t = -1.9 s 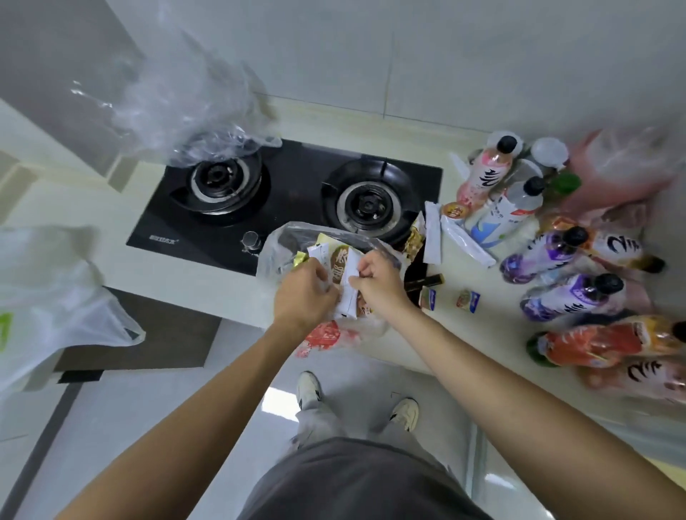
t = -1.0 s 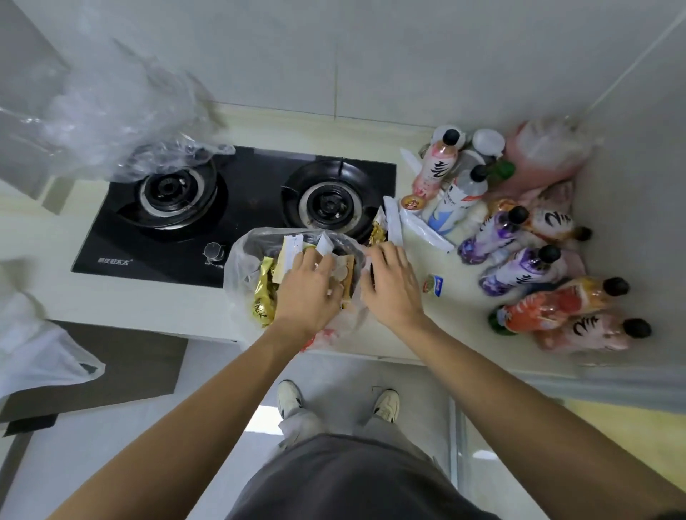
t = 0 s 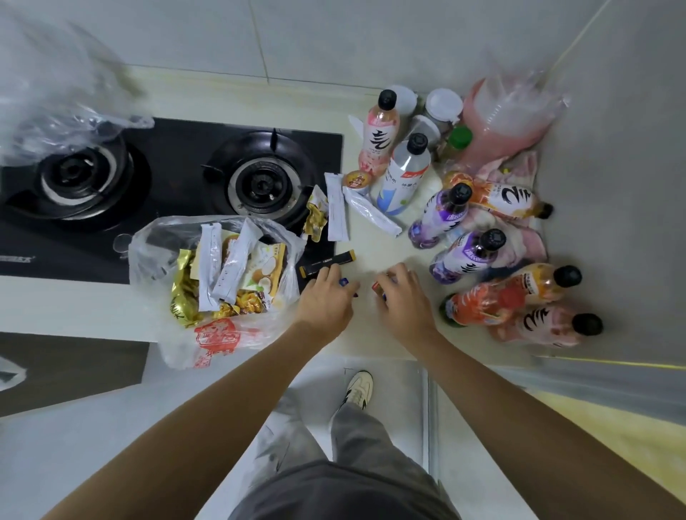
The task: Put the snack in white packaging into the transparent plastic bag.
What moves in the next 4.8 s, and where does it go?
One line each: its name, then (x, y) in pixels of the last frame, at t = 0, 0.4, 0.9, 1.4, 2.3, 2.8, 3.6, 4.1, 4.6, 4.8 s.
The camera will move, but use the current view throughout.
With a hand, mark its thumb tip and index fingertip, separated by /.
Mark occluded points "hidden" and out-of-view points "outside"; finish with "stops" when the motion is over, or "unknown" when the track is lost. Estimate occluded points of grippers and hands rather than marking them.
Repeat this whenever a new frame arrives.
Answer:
transparent plastic bag with red print: (214, 289) (214, 289) (214, 289) (212, 288) (183, 291) (164, 282) (158, 248) (193, 248) (220, 253) (217, 254)
small blue and tan packet: (347, 285) (261, 256) (196, 259) (184, 263) hidden hidden hidden hidden hidden hidden
small blue and tan packet: (381, 289) (296, 233) (217, 250) (220, 251) hidden hidden hidden hidden hidden hidden
left hand: (343, 301)/(349, 287) (254, 274)/(252, 252) (185, 267)/(196, 244) (166, 292)/(154, 264) (102, 258)/(104, 244) (66, 164)/(62, 155) outside (111, 217)/(136, 216) (154, 269)/(136, 249) (151, 312)/(151, 239)
right hand: (383, 297)/(381, 289) (288, 244)/(289, 222) (206, 260)/(209, 241) (276, 261)/(296, 242) (242, 206)/(233, 203) (238, 146)/(235, 152) (238, 94)/(207, 88) (235, 210)/(207, 201) (255, 264)/(260, 226) (263, 295)/(252, 211)

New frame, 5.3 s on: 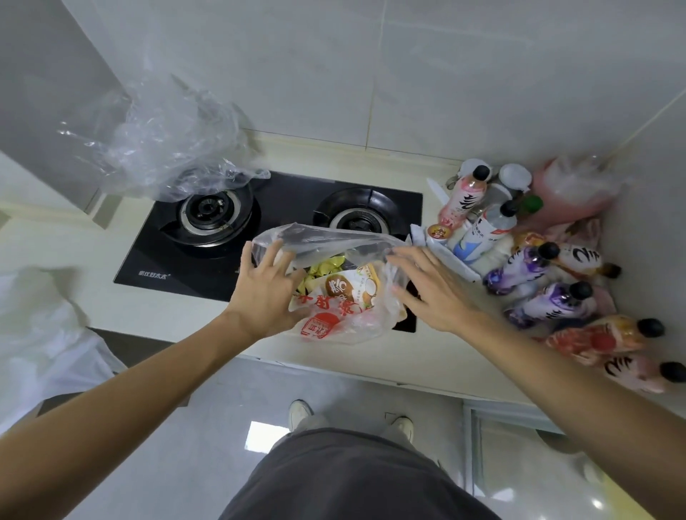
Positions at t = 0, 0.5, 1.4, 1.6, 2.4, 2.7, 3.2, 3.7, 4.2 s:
black stick packet with gold end: (420, 300) (420, 300) (438, 295) (443, 295) (326, 263) (316, 281) stops
long white snack packet: (454, 261) (454, 261) (463, 294) (470, 292) (346, 277) (349, 272) stops
long white snack packet: (418, 236) (418, 236) (418, 236) (418, 236) (418, 236) (418, 236) (418, 236) (434, 255) (454, 281)
gold and white snack packet: (406, 256) (406, 256) (406, 256) (406, 256) (406, 256) (406, 256) (406, 256) (416, 267) (425, 289)
left hand: (314, 311)/(297, 276) (446, 338)/(438, 316) (436, 302)/(435, 293) (449, 305)/(442, 293) (335, 276)/(328, 273) (371, 290)/(366, 279) (442, 279)/(438, 261) (425, 286)/(422, 272) (421, 310)/(425, 298)
right hand: (392, 283)/(388, 258) (460, 312)/(452, 285) (474, 306)/(467, 302) (476, 302)/(476, 297) (360, 275)/(351, 277) (403, 275)/(400, 269) (448, 290)/(441, 263) (441, 295)/(434, 268) (460, 305)/(460, 303)

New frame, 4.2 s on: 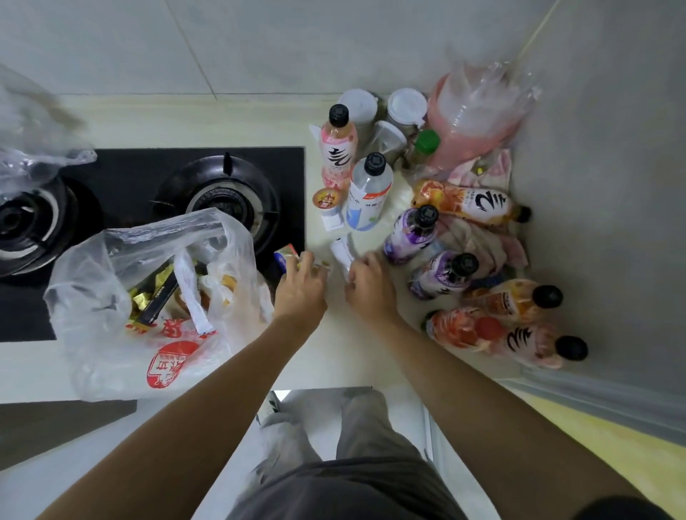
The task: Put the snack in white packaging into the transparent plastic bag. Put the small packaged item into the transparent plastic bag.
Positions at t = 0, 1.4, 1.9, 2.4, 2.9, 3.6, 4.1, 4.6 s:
long white snack packet: (344, 257) (186, 292) (189, 287) (190, 269) stops
gold and white snack packet: (319, 269) (183, 294) (178, 284) (169, 293) (161, 302) stops
small blue and tan packet: (285, 256) (286, 257) (286, 257) hidden hidden hidden hidden (292, 242)
small cup with orange lid: (328, 199) (328, 199) (328, 199) (328, 199) (328, 199) (331, 196) (325, 219) (266, 243)
small white sachet: (332, 221) (332, 221) (332, 221) (332, 221) hidden hidden (339, 246) (337, 249)
left hand: (308, 301)/(312, 285) (159, 324)/(146, 315) (150, 317)/(144, 302) (170, 301)/(162, 288) (292, 254)/(287, 240) (323, 225)/(329, 199) (332, 226)/(323, 206) (269, 256)/(264, 225)
right hand: (354, 286)/(353, 283) (178, 313)/(171, 314) (168, 303)/(174, 288) (212, 274)/(205, 269) (323, 259)/(324, 232) (335, 264)/(332, 222) (350, 296)/(341, 254) (321, 298)/(292, 256)

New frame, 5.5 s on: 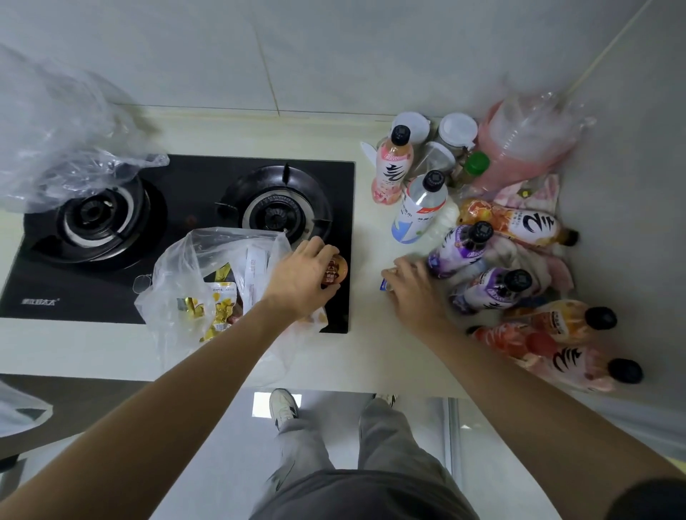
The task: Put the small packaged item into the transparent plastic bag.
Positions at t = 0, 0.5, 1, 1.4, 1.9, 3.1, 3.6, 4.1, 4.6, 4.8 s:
transparent plastic bag with red print: (223, 300) (223, 300) (223, 300) (223, 300) (244, 292) (239, 299) (211, 281) (212, 237) (198, 113) (202, 94)
small blue and tan packet: (386, 284) (375, 295) (213, 296) hidden hidden hidden hidden hidden hidden hidden
small cup with orange lid: (333, 270) (274, 276) (201, 317) (204, 311) (198, 315) hidden hidden hidden hidden hidden
small white sachet: hidden hidden (244, 255) (230, 283) (221, 304) hidden hidden hidden hidden hidden
left hand: (337, 284)/(335, 251) (290, 290)/(279, 260) (217, 322)/(201, 298) (207, 325)/(193, 292) (161, 346)/(154, 309) (87, 278)/(84, 302) outside outside outside outside
right hand: (395, 294)/(392, 281) (387, 303)/(377, 290) (223, 302)/(209, 282) (229, 302)/(221, 269) (276, 311)/(270, 280) (182, 261)/(193, 282) outside/(17, 189) outside outside outside

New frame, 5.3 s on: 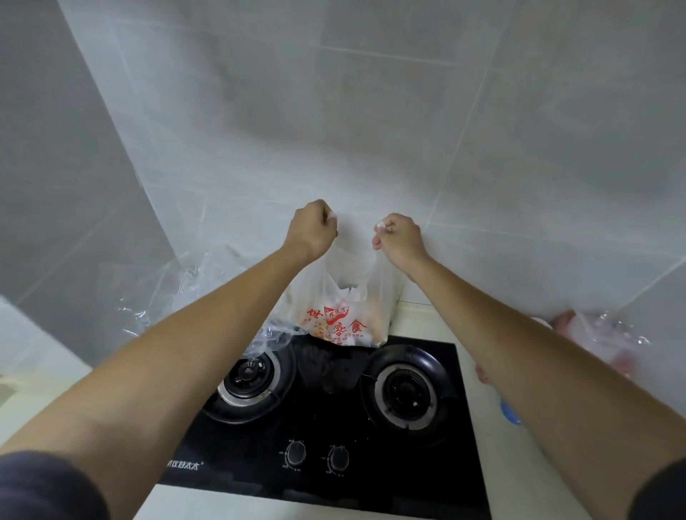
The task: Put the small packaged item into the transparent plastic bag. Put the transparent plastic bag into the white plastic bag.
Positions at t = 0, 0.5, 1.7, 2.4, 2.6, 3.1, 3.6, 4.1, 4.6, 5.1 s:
left hand: (328, 218)/(331, 225) (314, 254)/(308, 249) outside outside outside outside outside outside outside outside
right hand: (383, 230)/(377, 237) (367, 260)/(367, 253) outside outside outside (27, 504)/(26, 455) outside/(98, 515) outside (63, 516)/outside outside

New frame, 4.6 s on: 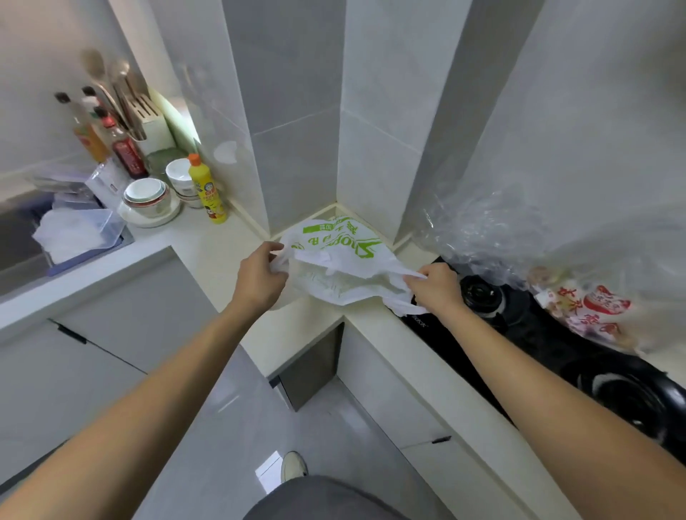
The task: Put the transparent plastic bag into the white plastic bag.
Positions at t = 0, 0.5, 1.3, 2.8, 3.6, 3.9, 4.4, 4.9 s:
white plastic bag with green print: (343, 263) (433, 304) outside outside outside outside outside outside
left hand: (281, 272)/(283, 250) (356, 281)/(359, 269) outside outside outside/(682, 518) (662, 518)/outside outside/(650, 503) outside/(665, 500)
right hand: (411, 283)/(422, 293) (498, 296)/(499, 301) outside outside outside outside outside outside

